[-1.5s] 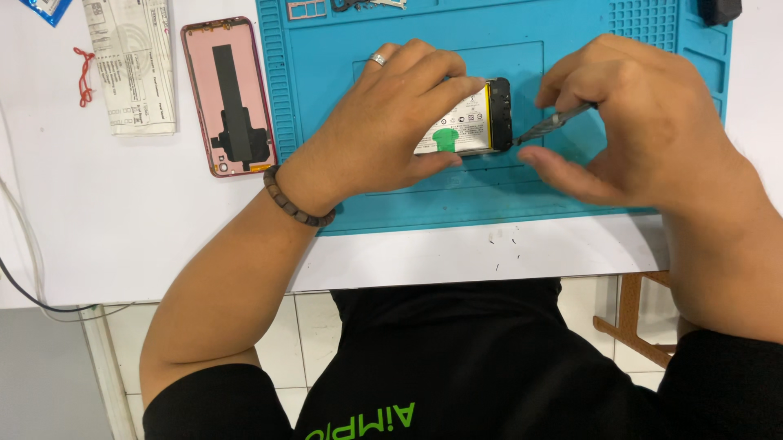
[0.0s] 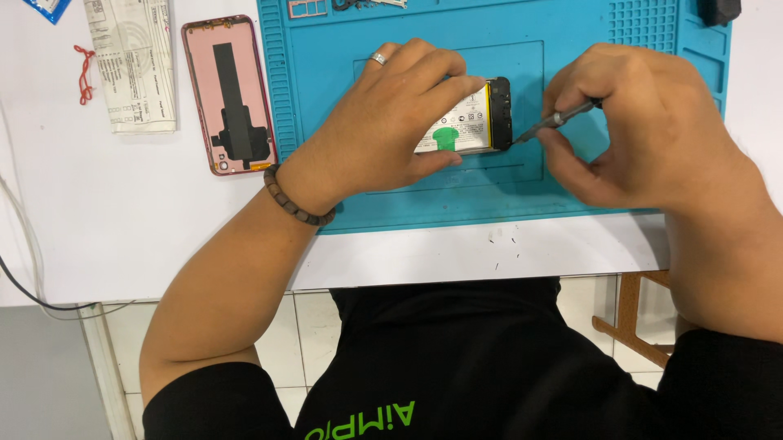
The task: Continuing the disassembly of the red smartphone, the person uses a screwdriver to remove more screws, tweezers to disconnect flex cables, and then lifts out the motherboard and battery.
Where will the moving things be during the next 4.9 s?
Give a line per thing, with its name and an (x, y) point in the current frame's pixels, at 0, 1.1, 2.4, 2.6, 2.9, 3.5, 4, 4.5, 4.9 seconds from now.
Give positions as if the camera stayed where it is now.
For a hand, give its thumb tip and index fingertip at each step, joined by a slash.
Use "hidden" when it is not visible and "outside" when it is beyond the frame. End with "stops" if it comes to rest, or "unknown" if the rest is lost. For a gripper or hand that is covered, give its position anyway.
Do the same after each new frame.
silver precision screwdriver: (563, 117) (564, 117) (578, 97) (588, 85) (576, 91) (559, 108) (553, 127) (537, 133) (552, 125)
left hand: (457, 171)/(481, 93) (457, 169)/(480, 93) (480, 122)/(463, 134) (426, 42)/(400, 59) (382, 2)/(362, 22) (460, 177)/(476, 95) stops
right hand: (547, 131)/(574, 110) (541, 131)/(574, 114) (554, 109)/(640, 80) (559, 97)/(647, 76) (546, 99)/(609, 78) (539, 116)/(574, 87) (523, 136)/(562, 125) (525, 149)/(547, 143) (511, 152)/(564, 120)

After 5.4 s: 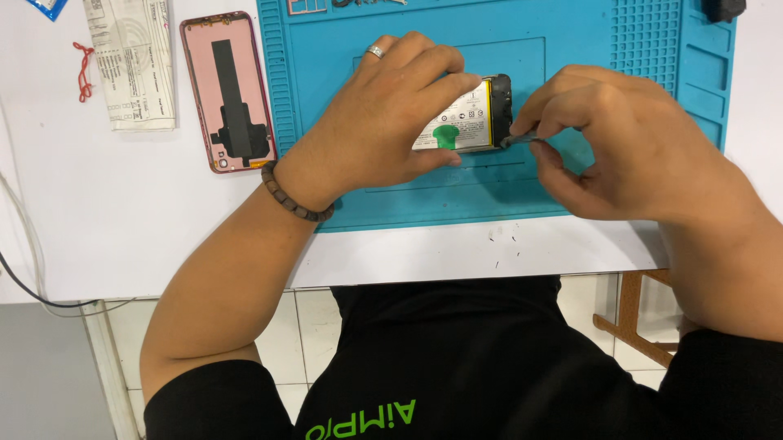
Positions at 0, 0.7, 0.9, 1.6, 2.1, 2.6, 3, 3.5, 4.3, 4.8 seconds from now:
silver precision screwdriver: (531, 136) (541, 129) (556, 123) (556, 122) (555, 120) (553, 119) (552, 122) (552, 124) (557, 116) (563, 112)
right hand: (533, 152)/(549, 132) (528, 152)/(552, 126) (511, 140)/(572, 120) (520, 135)/(572, 125) (510, 149)/(567, 107) (513, 150)/(561, 105) (540, 140)/(558, 111) (544, 138)/(557, 118) (513, 137)/(572, 97) (542, 134)/(577, 94)

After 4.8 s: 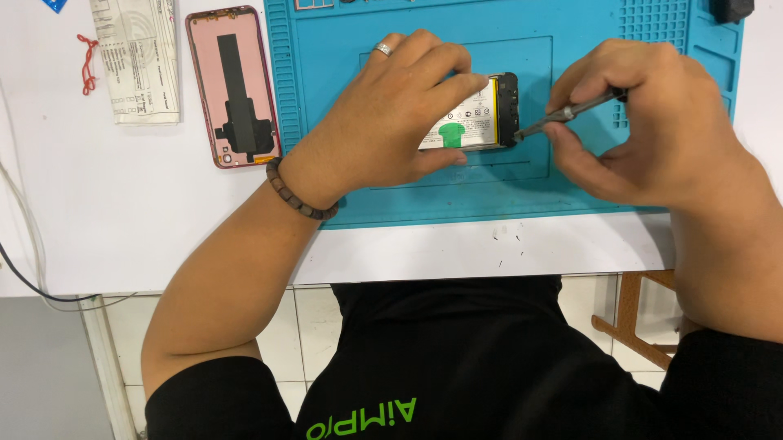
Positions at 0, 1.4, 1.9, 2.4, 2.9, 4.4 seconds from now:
opened smartphone with exposed battery: (449, 117) (443, 118) (451, 115) (452, 115) (455, 121) (460, 155)
silver precision screwdriver: (570, 112) (582, 79) (592, 32) (563, 53) (555, 45) (555, 45)
black plastic speaker cover: (508, 109) (508, 109) (508, 109) (512, 110) (518, 121) (518, 193)
right hand: (549, 134)/(585, 94) (560, 84)/(615, 74) (572, 45)/(609, 47) (580, 75)/(581, 52) (549, 116)/(539, 83) (524, 170)/(524, 152)

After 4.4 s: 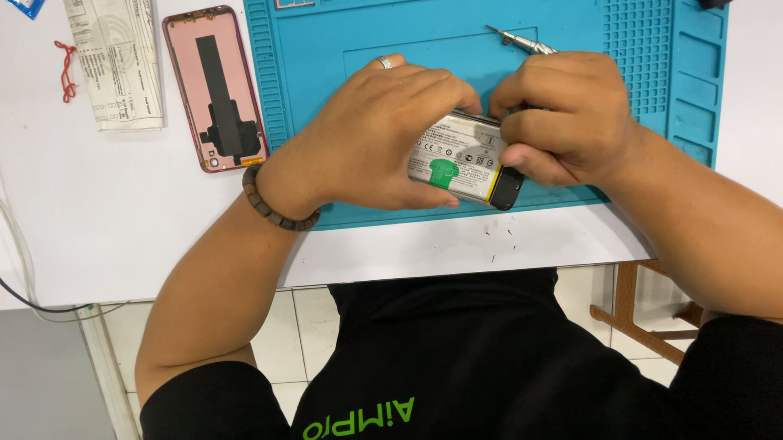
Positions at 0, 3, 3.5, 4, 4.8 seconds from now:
opened smartphone with exposed battery: (445, 152) (424, 113) (430, 107) (433, 110) (424, 123)
metal tweezers: hidden hidden (553, 33) (551, 48) (546, 55)
black plastic speaker cover: (507, 187) (470, 107) stops
left hand: (463, 215)/(466, 129) (451, 161)/(448, 79) (450, 156)/(453, 66) (448, 158)/(457, 66) (448, 166)/(455, 73)

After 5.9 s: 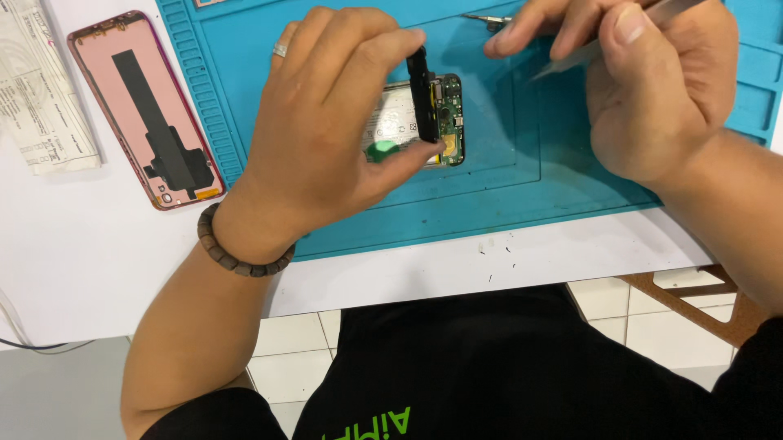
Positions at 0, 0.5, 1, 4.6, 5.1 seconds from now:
opened smartphone with exposed battery: (384, 122) (384, 122) (395, 144) (411, 154) (400, 142)
silver precision screwdriver: (499, 22) (499, 22) (499, 22) hidden (533, 63)
metal tweezers: (597, 46) (503, 94) hidden hidden hidden
black plastic speaker cover: (422, 94) (452, 122) hidden hidden hidden
left hand: (441, 143)/(416, 51) (477, 190)/(442, 87) (422, 198)/(421, 72) (441, 194)/(447, 101) (360, 197)/(320, 128)
right hand: (622, 19)/(559, 62) (456, 132)/(481, 141) outside unknown

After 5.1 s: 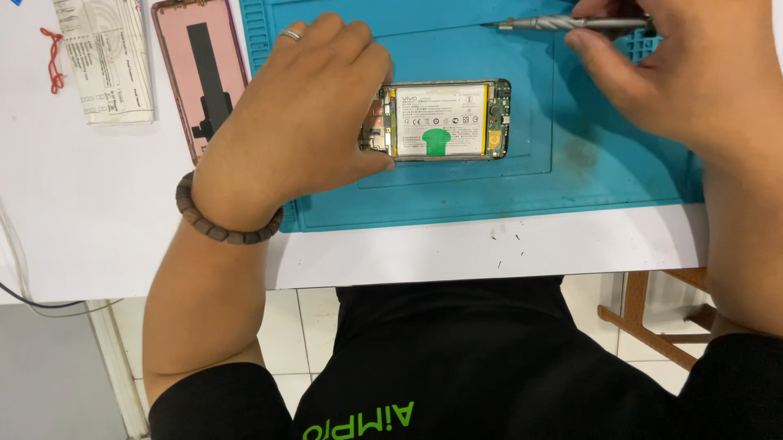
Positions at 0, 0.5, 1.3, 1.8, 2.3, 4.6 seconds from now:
opened smartphone with exposed battery: (433, 120) (470, 119) (461, 122) stops
silver precision screwdriver: (568, 23) (513, 27) (423, 33) (428, 32) (421, 37) (425, 17)
left hand: (389, 171)/(366, 99) (424, 164)/(403, 101) (412, 120)/(382, 88) (415, 118)/(383, 88) (413, 117)/(388, 87) (402, 160)/(394, 96)

